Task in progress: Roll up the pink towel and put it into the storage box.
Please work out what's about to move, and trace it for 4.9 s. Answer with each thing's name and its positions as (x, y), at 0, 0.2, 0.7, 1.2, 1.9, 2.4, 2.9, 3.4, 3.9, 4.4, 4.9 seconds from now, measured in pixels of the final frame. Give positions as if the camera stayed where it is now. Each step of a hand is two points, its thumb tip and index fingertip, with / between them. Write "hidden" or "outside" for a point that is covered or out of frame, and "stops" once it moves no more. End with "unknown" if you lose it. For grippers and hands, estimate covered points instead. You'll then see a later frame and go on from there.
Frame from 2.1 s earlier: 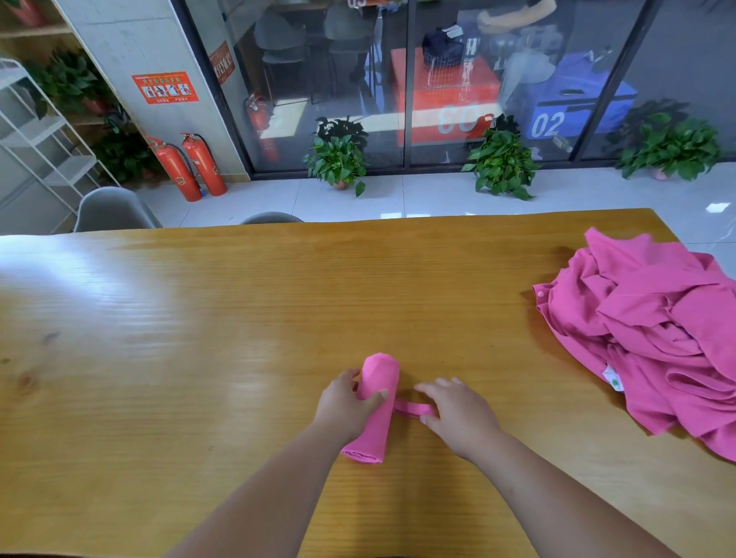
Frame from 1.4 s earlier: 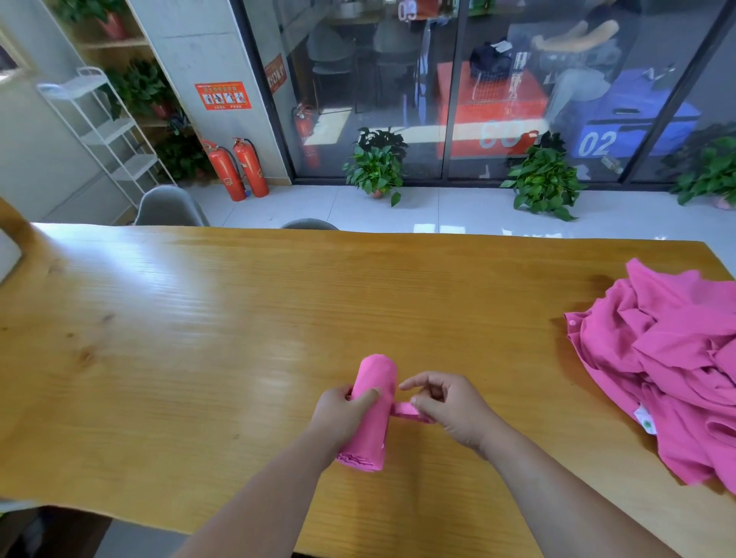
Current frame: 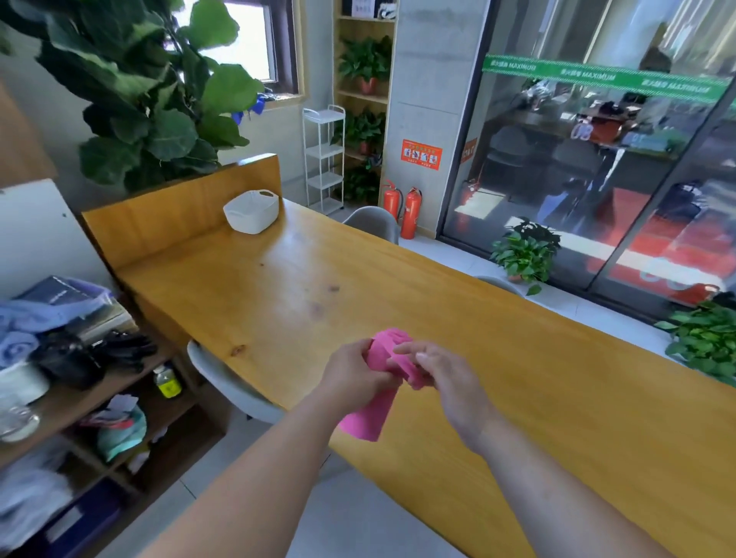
rolled pink towel: (377, 385) (367, 376) (287, 384) (183, 362) (169, 277) (227, 243) (242, 216) (247, 202) (257, 200) (260, 215) (260, 224)
white plastic storage basket: (251, 212) (251, 212) (251, 212) (251, 212) (251, 212) (251, 212) (251, 212) (251, 212) (266, 222) (273, 230) (273, 228)
left hand: (401, 377)/(389, 359) (383, 381)/(376, 352) (299, 387)/(273, 356) (186, 361)/(155, 341) (151, 277)/(157, 274) (220, 241)/(216, 238) (229, 217)/(227, 209) (235, 206)/(234, 193) (245, 219)/(247, 207) (245, 223)/(254, 215) (245, 227)/(256, 217)
right hand: (421, 353)/(398, 353) (409, 340)/(384, 338) (302, 338)/(284, 335) (220, 343)/(205, 337) (162, 282)/(178, 248) (211, 249)/(236, 225) (233, 222)/(254, 203) (239, 209)/(259, 190) (249, 205)/(271, 190) (254, 214)/(275, 208) (255, 233)/(270, 221)

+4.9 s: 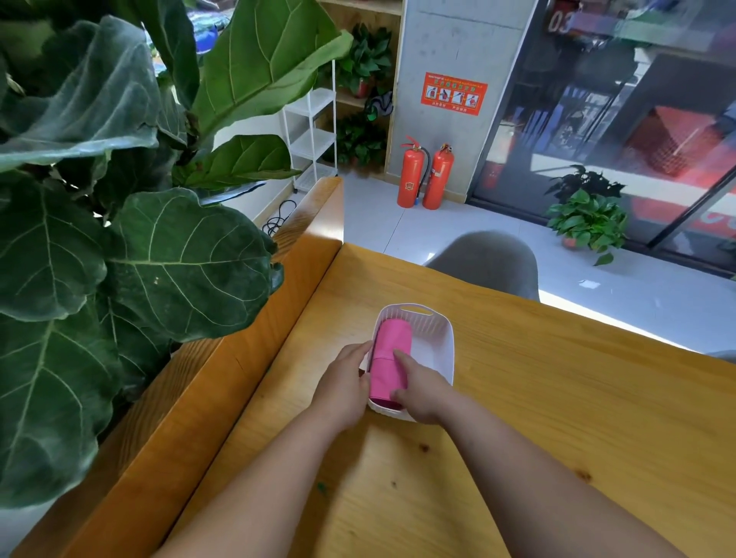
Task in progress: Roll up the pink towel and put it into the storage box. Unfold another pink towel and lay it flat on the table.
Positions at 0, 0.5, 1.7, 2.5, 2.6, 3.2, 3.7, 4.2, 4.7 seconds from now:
left hand: (364, 374)/(370, 341) (422, 403)/(411, 361) outside unknown
right hand: (396, 391)/(400, 345) (444, 416)/(448, 368) outside unknown

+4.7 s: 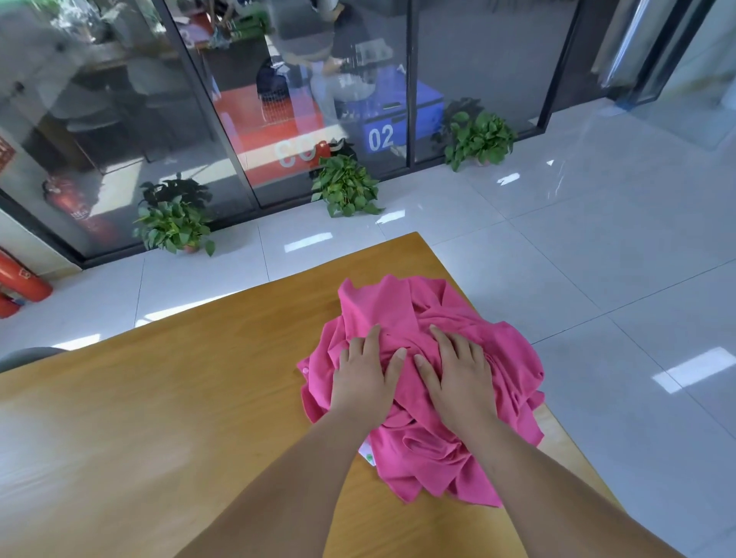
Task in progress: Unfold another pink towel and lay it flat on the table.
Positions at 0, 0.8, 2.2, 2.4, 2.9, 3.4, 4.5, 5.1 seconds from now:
large loose pink towel: (414, 374) (356, 403) outside outside outside outside outside outside
left hand: (402, 349)/(375, 325) (310, 315)/(287, 288) outside outside outside outside outside outside
right hand: (421, 353)/(438, 332) (330, 319)/(351, 280) outside outside (61, 518)/(47, 508) outside/(45, 554) (77, 505)/(96, 480) (48, 513)/(87, 463)

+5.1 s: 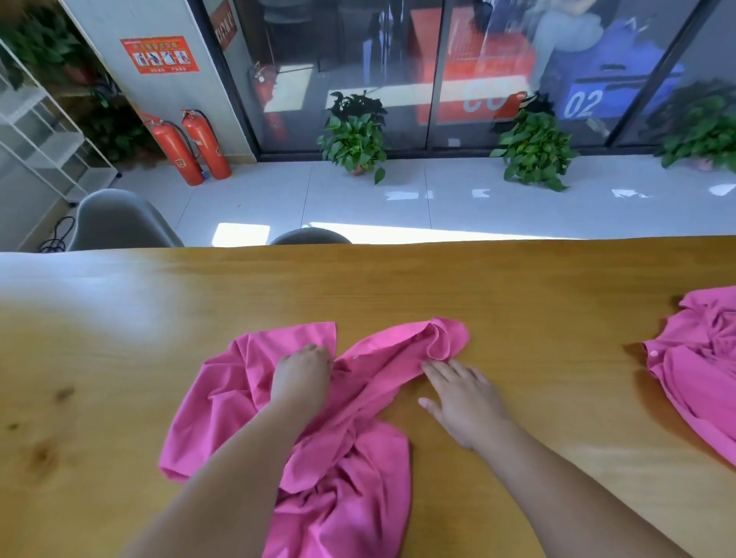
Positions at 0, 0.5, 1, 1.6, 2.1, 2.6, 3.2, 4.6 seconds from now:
large loose pink towel: (316, 426) (337, 394) (334, 406) (333, 424) (324, 436) (311, 399) (318, 358) (251, 341)
left hand: (316, 364)/(322, 371) (323, 282)/(329, 282) (341, 366)/(333, 331) (335, 416)/(316, 377) (297, 434)/(291, 408) (257, 324)/(255, 303) (350, 420)/(341, 366) (310, 345)/(312, 325)
right hand: (421, 394)/(426, 360) (449, 328)/(462, 312) (436, 361)/(461, 321) (401, 432)/(394, 388) (435, 418)/(412, 398) (468, 357)/(437, 318) (400, 379)/(393, 333) (422, 328)/(411, 297)

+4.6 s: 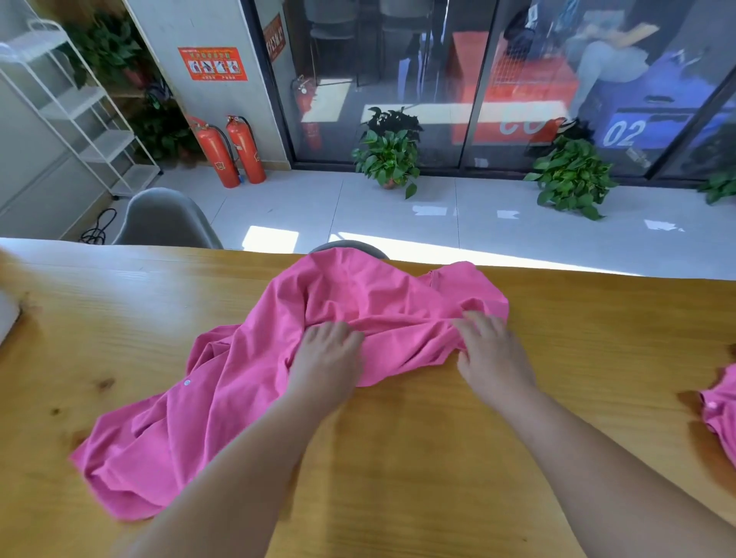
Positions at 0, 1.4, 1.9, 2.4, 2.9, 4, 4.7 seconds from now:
large loose pink towel: (293, 351) (284, 361) (306, 367) (304, 392) (313, 405) (433, 538) (418, 489)
left hand: (350, 360)/(353, 340) (297, 375)/(291, 338) (335, 312)/(338, 303) (391, 456)/(394, 421) (390, 511)/(397, 456) outside outside/(313, 528)
right hand: (465, 354)/(456, 321) (439, 359)/(435, 353) (474, 300)/(473, 315) (425, 437)/(425, 390) (451, 505)/(462, 470) outside outside/(567, 533)

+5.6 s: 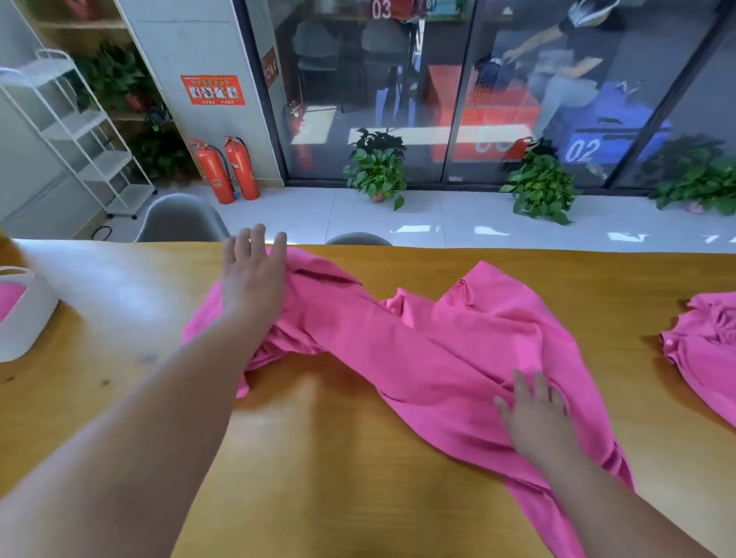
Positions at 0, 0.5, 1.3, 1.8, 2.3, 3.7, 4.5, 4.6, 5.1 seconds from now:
large loose pink towel: (408, 351) (400, 373) (424, 370) (440, 361) (443, 337) (419, 329) (485, 363) (493, 364) (512, 379)
left hand: (268, 271)/(269, 243) (379, 398)/(353, 397) (459, 359)/(441, 351) (455, 325)/(422, 322) (434, 287)/(416, 269) (456, 406)/(442, 377) (579, 537)/(577, 479) outside/(593, 499) outside/(616, 516)
right hand: (498, 397)/(519, 372) (482, 407)/(500, 396) (552, 332)/(573, 325) (558, 297)/(574, 296) (530, 288)/(546, 270) (624, 471)/(629, 447) outside/(709, 505) (697, 554)/(675, 506) outside/(681, 556)

